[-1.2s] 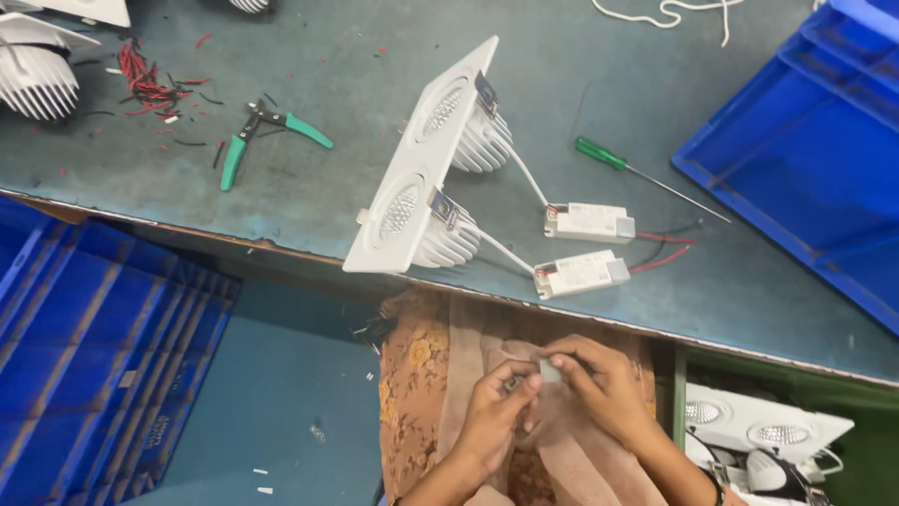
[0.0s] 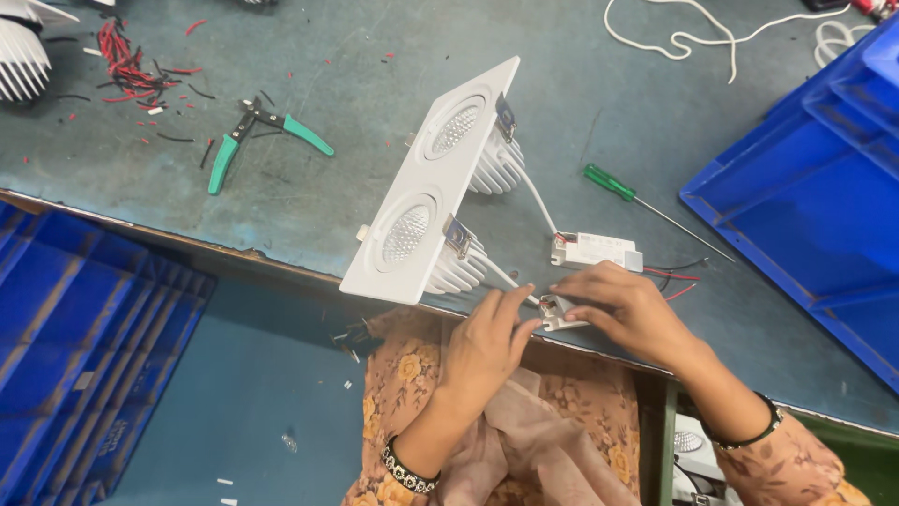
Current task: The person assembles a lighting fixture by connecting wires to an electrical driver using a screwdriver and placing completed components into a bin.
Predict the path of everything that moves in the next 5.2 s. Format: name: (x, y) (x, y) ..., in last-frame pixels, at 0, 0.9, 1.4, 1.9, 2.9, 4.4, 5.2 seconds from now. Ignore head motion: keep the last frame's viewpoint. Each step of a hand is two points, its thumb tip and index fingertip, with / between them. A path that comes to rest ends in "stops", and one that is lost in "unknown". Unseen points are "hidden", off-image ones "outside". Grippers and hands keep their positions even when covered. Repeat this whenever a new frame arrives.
small grey terminal cover: hidden hidden hidden hidden hidden (550, 341) (587, 239)
left hand: (538, 325)/(528, 286) (537, 326)/(523, 282) (539, 331)/(526, 287) (545, 323)/(531, 295) (549, 315)/(536, 304) (537, 354)/(541, 353) (539, 310)/(531, 278)
right hand: (572, 316)/(558, 287) (556, 317)/(542, 291) (550, 323)/(544, 295) (560, 322)/(559, 286) (554, 297)/(568, 277) (580, 363)/(579, 340) (594, 252)/(586, 226)

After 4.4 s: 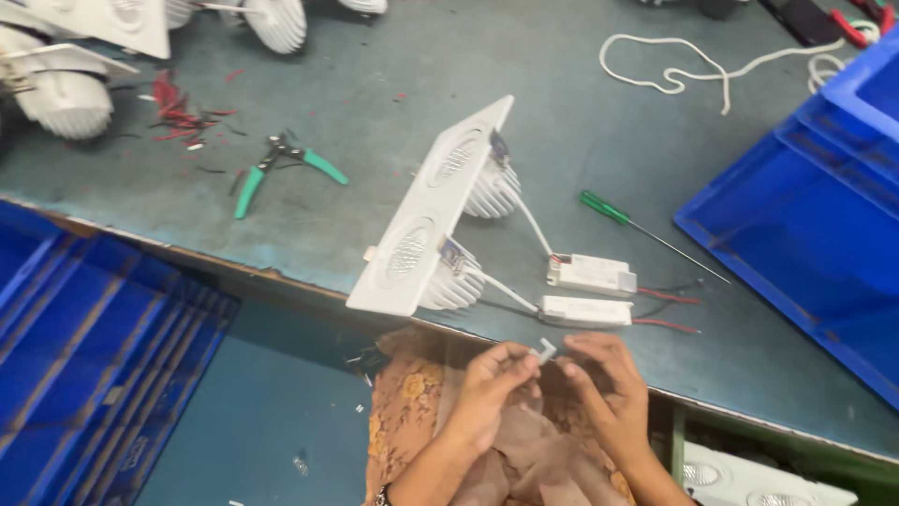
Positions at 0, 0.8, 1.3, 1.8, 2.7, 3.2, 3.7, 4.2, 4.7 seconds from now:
white LED driver box: (591, 273) (591, 273) (581, 267) (577, 267) (580, 263) (575, 267) (569, 264) stops
small grey terminal cover: (546, 350) (579, 253) (573, 251) hidden hidden (569, 261) (564, 257) (571, 256) (562, 256)
left hand: (533, 361)/(538, 361) (534, 319)/(527, 289) (560, 273)/(532, 225) (562, 279)/(538, 234) (547, 290)/(539, 243) (566, 287)/(558, 264) (564, 281)/(553, 263) (563, 272)/(553, 263) (556, 274)/(547, 264)
right hand: (575, 372)/(574, 349) (586, 264)/(579, 241) (577, 265)/(572, 239) (574, 267)/(561, 246) (570, 270)/(571, 249) (566, 276)/(560, 245) (557, 270)/(559, 251) (559, 266)/(564, 252) (551, 267)/(558, 253)

